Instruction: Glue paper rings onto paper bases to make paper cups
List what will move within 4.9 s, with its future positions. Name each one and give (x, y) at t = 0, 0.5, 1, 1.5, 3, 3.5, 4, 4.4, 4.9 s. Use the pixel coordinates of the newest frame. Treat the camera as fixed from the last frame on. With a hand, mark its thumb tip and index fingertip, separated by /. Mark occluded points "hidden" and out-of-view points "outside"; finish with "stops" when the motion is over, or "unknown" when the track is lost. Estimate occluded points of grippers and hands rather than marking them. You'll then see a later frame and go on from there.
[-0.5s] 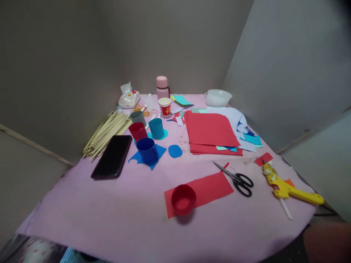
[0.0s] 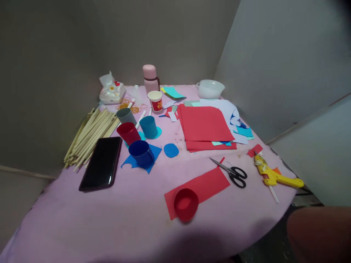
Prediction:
red paper ring: (186, 205) (186, 205) (183, 200) (184, 204) (203, 177) (203, 177) (192, 180) (195, 179) (195, 179)
red rectangular paper strip: (200, 190) (200, 190) (199, 188) (197, 191) (210, 177) (211, 178) (206, 179) stops

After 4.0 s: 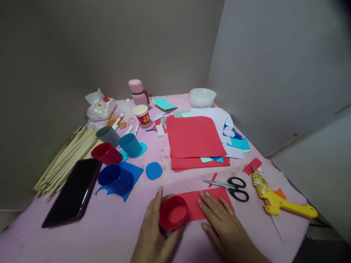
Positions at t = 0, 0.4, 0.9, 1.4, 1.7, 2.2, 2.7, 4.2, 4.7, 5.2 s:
left hand: (176, 218)/(159, 188) (165, 226)/(150, 197) (160, 231)/(164, 210) (163, 235)/(167, 213) (165, 250)/(164, 221) (158, 235)/(156, 213) (162, 229)/(160, 206) stops
right hand: (206, 221)/(197, 202) (199, 229)/(195, 205) (186, 241)/(184, 209) (191, 237)/(186, 210) (194, 237)/(187, 211) (192, 239)/(185, 210) (184, 245)/(183, 212) (181, 242)/(183, 212) (179, 243)/(183, 214) (180, 241)/(178, 208)

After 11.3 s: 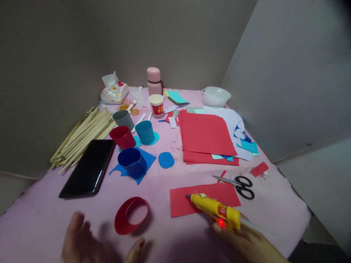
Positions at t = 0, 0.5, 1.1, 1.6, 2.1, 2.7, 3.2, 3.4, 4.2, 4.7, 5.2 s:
yellow hot glue gun: (216, 209) (208, 209) (201, 208) (201, 208) (199, 206) (203, 204) (198, 204) (198, 204) (202, 201) (209, 202) (214, 210)
right hand: (211, 225)/(201, 203) (203, 229)/(192, 204) (198, 227)/(188, 205) (199, 226)/(188, 203) (194, 224)/(183, 204) (198, 221)/(187, 199) (192, 222)/(183, 197) (192, 222)/(184, 196) (199, 216)/(188, 197) (205, 218)/(194, 193) (210, 226)/(198, 203)

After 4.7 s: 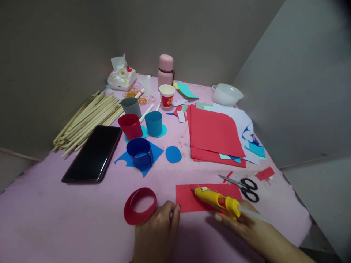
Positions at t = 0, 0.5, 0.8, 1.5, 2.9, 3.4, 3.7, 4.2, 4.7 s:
yellow hot glue gun: (218, 201) (223, 209) (223, 216) (212, 221) (207, 191) (205, 192) (205, 194) (208, 201) (215, 208)
left hand: (173, 207)/(174, 221) (173, 208)/(173, 220) (173, 207)/(173, 220) (171, 211)/(174, 221) (176, 203)/(177, 194) stops
right hand: (212, 216)/(202, 190) (218, 225)/(205, 200) (218, 235)/(205, 216) (209, 243)/(195, 223) (204, 206)/(193, 184) (201, 208)/(189, 186) (201, 209)/(190, 187) (205, 216)/(202, 216) (210, 225)/(201, 216)

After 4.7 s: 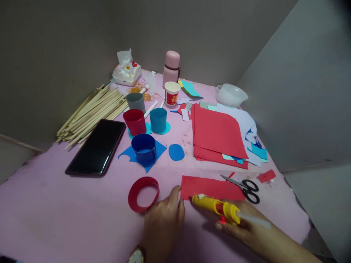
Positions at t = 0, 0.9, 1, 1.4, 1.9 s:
yellow hot glue gun: (217, 207) (216, 197) (212, 196) (209, 192) (210, 197)
right hand: (212, 223)/(203, 214) (210, 213)/(198, 192) (207, 212)/(195, 191) (204, 207)/(194, 186) (206, 212)/(194, 198)

